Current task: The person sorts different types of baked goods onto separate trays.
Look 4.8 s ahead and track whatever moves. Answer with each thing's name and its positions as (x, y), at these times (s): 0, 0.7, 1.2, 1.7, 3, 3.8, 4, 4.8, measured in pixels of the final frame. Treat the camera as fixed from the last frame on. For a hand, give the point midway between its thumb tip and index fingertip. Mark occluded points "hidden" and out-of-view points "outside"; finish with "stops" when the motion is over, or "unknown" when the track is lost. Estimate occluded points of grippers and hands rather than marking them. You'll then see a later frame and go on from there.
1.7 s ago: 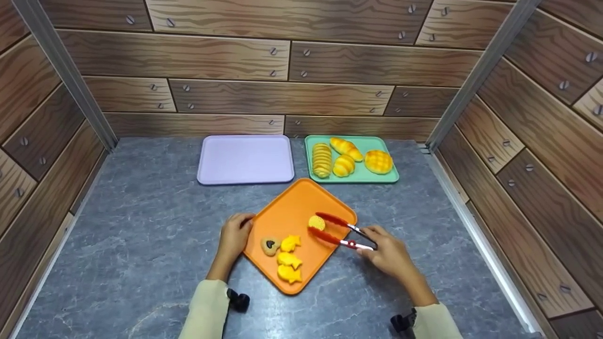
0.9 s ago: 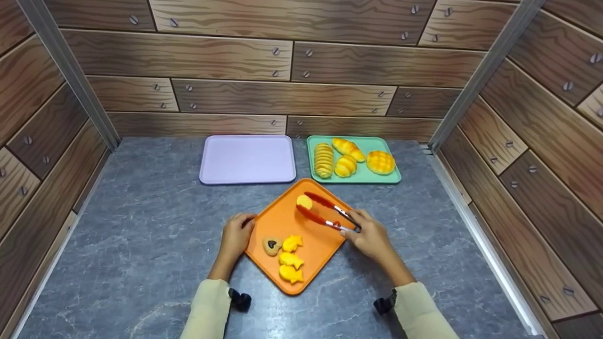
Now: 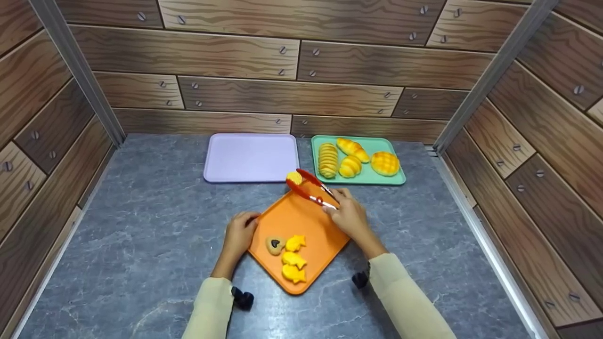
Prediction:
red tongs: (314, 190) (304, 179) (304, 179) (317, 196) (335, 244) (331, 244) (331, 244) (329, 234)
yellow fish-shaped cookie: (295, 243) (295, 243) (295, 243) (295, 243) (295, 243) (294, 239) (294, 239) (294, 224)
right hand: (334, 201) (324, 189) (325, 190) (338, 206) (359, 248) (354, 249) (354, 250) (351, 243)

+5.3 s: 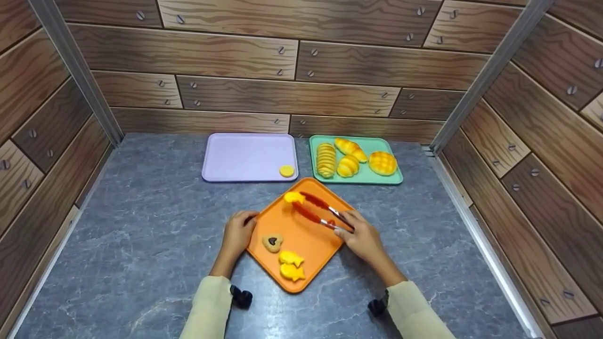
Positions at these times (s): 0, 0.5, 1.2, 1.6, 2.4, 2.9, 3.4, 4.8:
red tongs: (323, 213) (312, 185) (301, 168) (299, 166) (321, 186) (324, 212) (317, 237) (326, 255)
yellow fish-shaped cookie: (293, 198) (289, 168) (285, 153) (283, 158) stops
right hand: (345, 223) (331, 196) (318, 182) (316, 180) (338, 201) (343, 226) (340, 245) (349, 258)

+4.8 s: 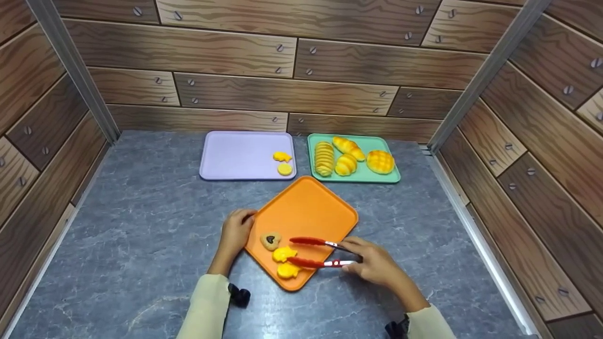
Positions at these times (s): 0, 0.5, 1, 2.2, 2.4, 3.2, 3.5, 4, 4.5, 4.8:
red tongs: (324, 253) (318, 248) (316, 249) (318, 250) (318, 250) (321, 243) (322, 232) (316, 215) (310, 197) (302, 186)
yellow fish-shaped cookie: (284, 253) (279, 251) (278, 250) (283, 248) (283, 247) (286, 234) (287, 221) (284, 202) (282, 183) (276, 171)
right hand: (347, 256) (341, 250) (338, 251) (342, 253) (343, 255) (345, 250) (345, 241) (339, 224) (332, 207) (321, 196)

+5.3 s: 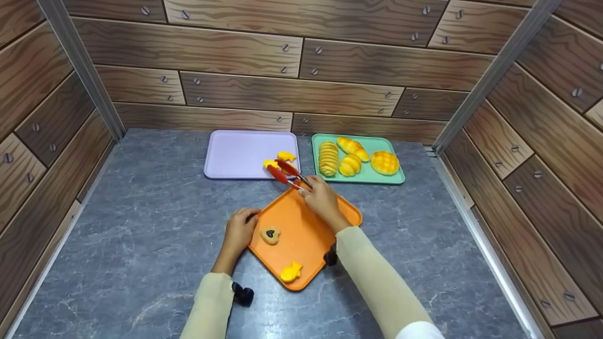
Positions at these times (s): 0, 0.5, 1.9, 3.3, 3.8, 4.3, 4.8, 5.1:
red tongs: (290, 176) (283, 173) (325, 213) (332, 261) (326, 265) (329, 261) (328, 254) (331, 250)
yellow fish-shaped cookie: (291, 272) (291, 272) (291, 272) (291, 272) (292, 270) (293, 262) (295, 254) (297, 249)
right hand: (310, 189) (304, 185) (348, 226) (355, 262) (350, 265) (353, 262) (353, 255) (354, 253)

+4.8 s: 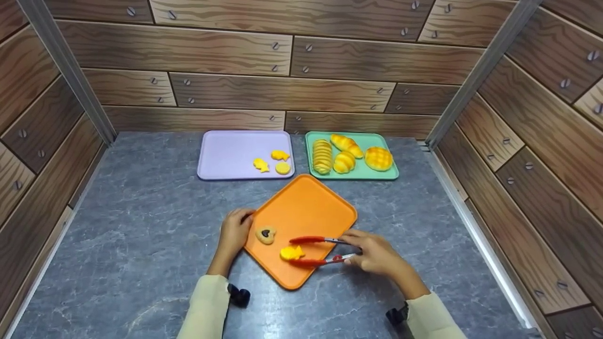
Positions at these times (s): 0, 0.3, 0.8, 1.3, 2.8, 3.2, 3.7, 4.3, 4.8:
red tongs: (324, 251) (327, 248) (328, 246) (325, 242) (302, 208) (285, 193) (269, 179) (256, 174) (261, 176)
yellow fish-shaped cookie: (291, 252) (293, 248) (295, 242) (292, 237) (272, 196) (259, 181) (250, 168) (239, 164) (239, 167)
right hand: (348, 252) (350, 250) (352, 252) (348, 249) (324, 217) (307, 203) (291, 189) (278, 185) (284, 188)

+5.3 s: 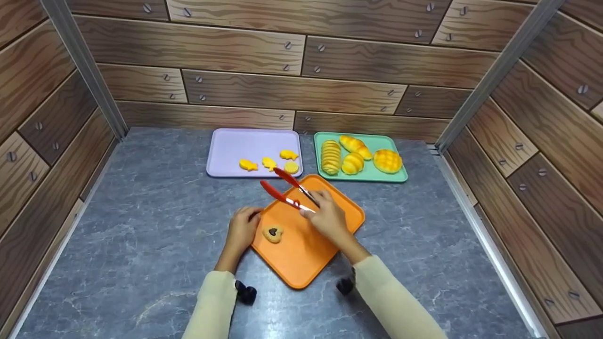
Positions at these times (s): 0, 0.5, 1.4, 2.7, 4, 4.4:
red tongs: (290, 191) (317, 217) (305, 245) (299, 244) (299, 229) (299, 212)
brown heart-shaped cookie: (272, 234) (272, 234) (272, 234) (272, 232) (273, 217) (274, 197)
right hand: (312, 204) (339, 231) (331, 254) (324, 253) (322, 239) (321, 222)

